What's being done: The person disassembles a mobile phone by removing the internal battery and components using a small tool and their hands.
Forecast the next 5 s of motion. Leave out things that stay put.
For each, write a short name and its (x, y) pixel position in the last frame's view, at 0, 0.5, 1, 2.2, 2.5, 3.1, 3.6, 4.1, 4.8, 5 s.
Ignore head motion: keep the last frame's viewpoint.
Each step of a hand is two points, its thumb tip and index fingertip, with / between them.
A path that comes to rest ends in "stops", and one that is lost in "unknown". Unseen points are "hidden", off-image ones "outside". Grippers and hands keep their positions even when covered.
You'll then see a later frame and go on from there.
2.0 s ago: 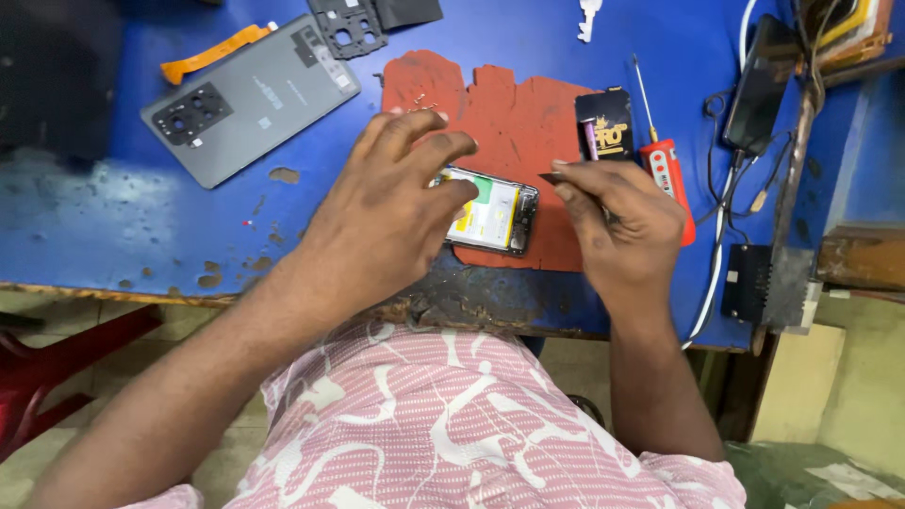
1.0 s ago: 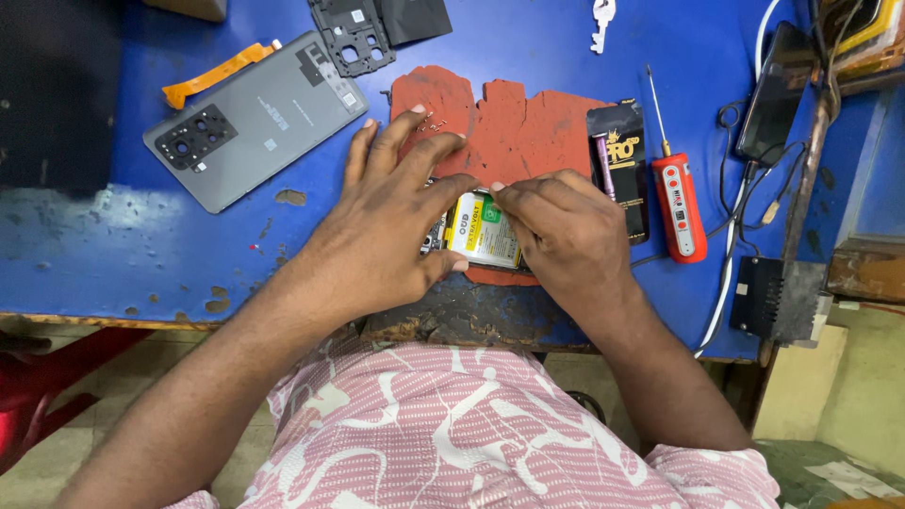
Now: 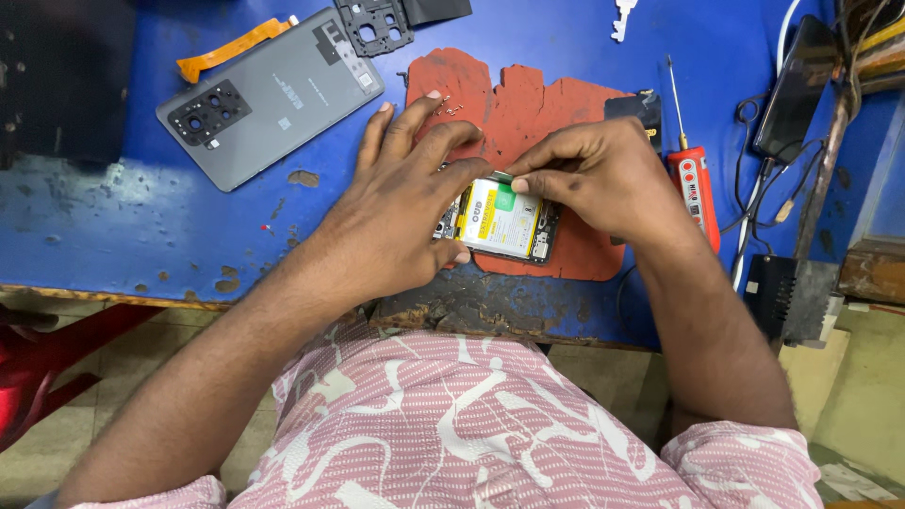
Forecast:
right hand: (520, 182)/(515, 168) (514, 192)/(514, 178) (522, 190)/(517, 176) (516, 175)/(516, 161) (518, 174)/(516, 160) (536, 179)/(521, 173) (529, 176)/(516, 165) (527, 170)/(514, 161) (507, 176)/(497, 150) (508, 175)/(498, 152)

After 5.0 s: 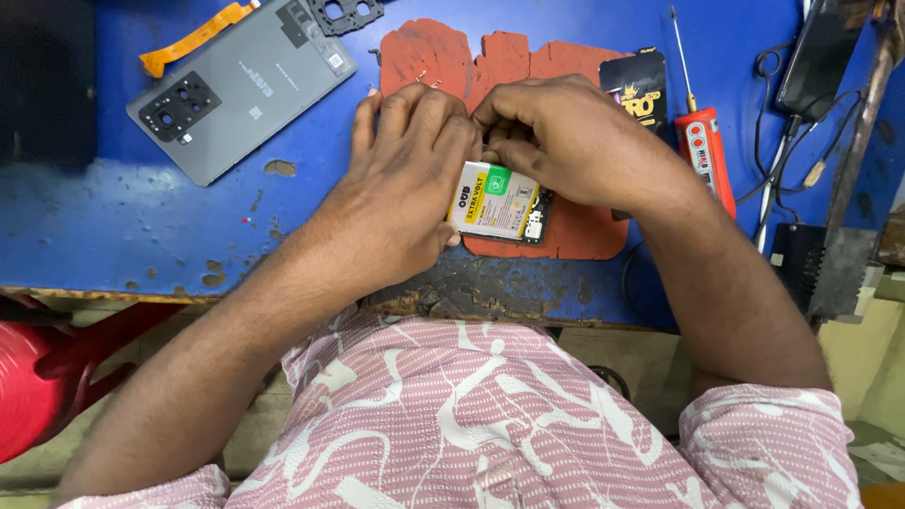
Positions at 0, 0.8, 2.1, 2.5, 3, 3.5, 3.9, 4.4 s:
phone battery with yellow and white label: (495, 199) (492, 248) (481, 253) (480, 248) (488, 257) (484, 261) stops
opened phone chassis: (478, 197) (464, 178) (464, 178) (464, 178) (473, 186) (466, 190) stops
small metal razor blade: hidden (476, 148) (575, 134) (585, 143) stops
left hand: (446, 228)/(469, 139) (462, 265)/(464, 259) (447, 286)/(450, 269) (442, 301)/(456, 266) (415, 232)/(423, 133) (427, 234)/(414, 112) (414, 235)/(412, 111) (414, 230)/(404, 105)
right hand: (493, 151)/(482, 126) (487, 152)/(479, 130) (561, 186)/(580, 164) (481, 296)/(480, 233) (480, 288)/(488, 241) (475, 288)/(492, 256) (472, 293)/(496, 262) (478, 297)/(497, 264)

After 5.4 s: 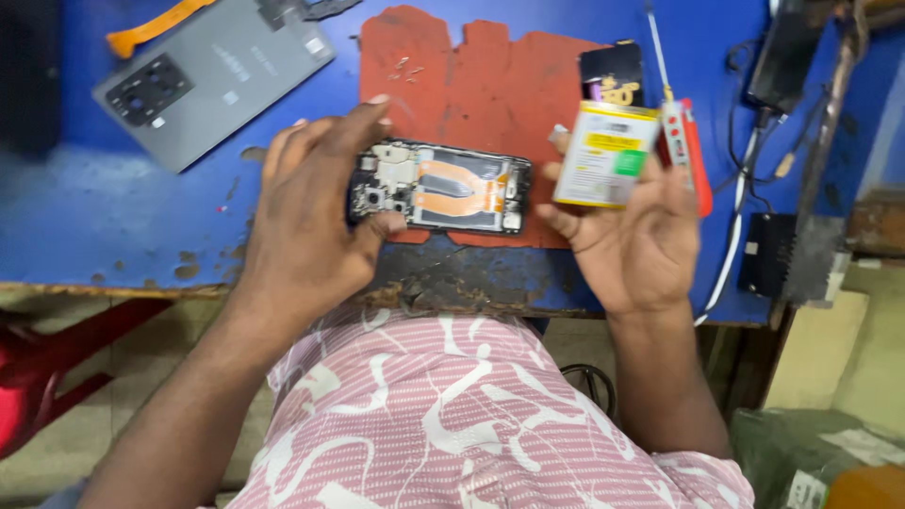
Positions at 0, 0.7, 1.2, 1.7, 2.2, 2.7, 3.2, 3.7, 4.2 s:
phone battery with yellow and white label: (605, 156) (507, 183) (502, 189) (494, 194) (498, 205) (455, 95) (435, 70) hidden hidden
opened phone chassis: (441, 188) (453, 210) (453, 210) (453, 210) (453, 210) (453, 210) (453, 210) (437, 182) (424, 152)
left hand: (398, 216)/(377, 100) (492, 162)/(476, 147) (488, 167)/(476, 160) (489, 174)/(475, 163) (499, 202)/(483, 172) (407, 71)/(409, 72) (391, 74)/(397, 69) (336, 157)/(339, 115) (338, 146)/(339, 98)
right hand: (676, 188)/(612, 129) (518, 200)/(519, 151) (557, 149)/(541, 139) (526, 157)/(531, 150) (535, 157)/(545, 152) (490, 144)/(487, 120) (437, 148)/(475, 10) unknown

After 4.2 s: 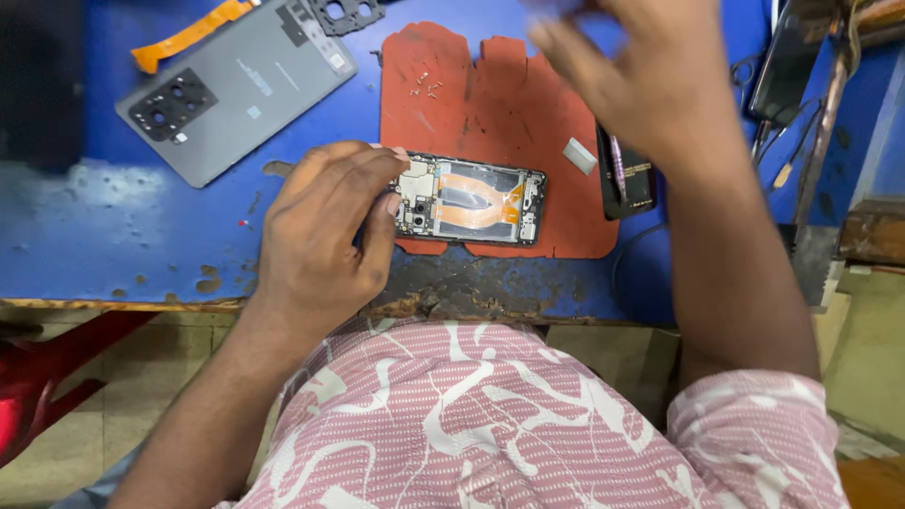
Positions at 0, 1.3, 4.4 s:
left hand: (390, 199)/(397, 160) (426, 257)/(378, 116) (441, 252)/(457, 201)
right hand: (567, 67)/(571, 36) (525, 252)/(566, 158) outside

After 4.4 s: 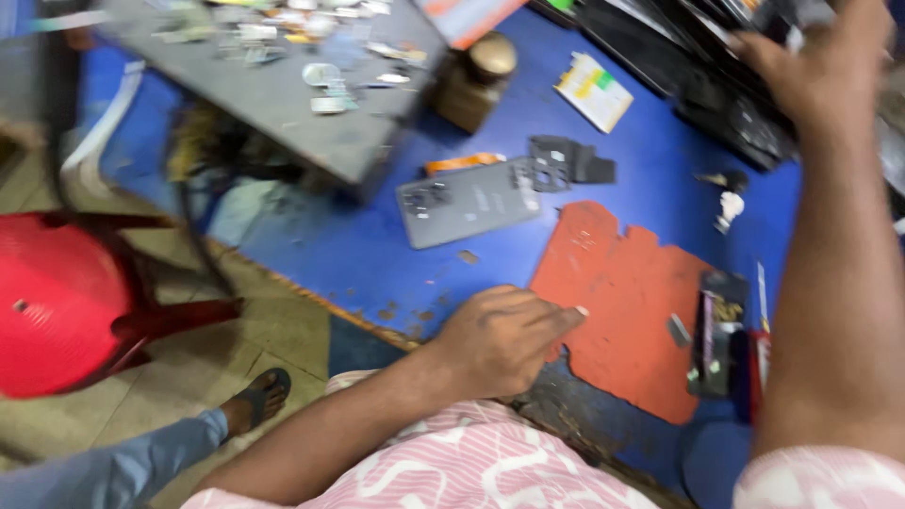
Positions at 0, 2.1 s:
left hand: (550, 349)/(580, 316) outside
right hand: (754, 53)/outside (605, 369)/(612, 364)

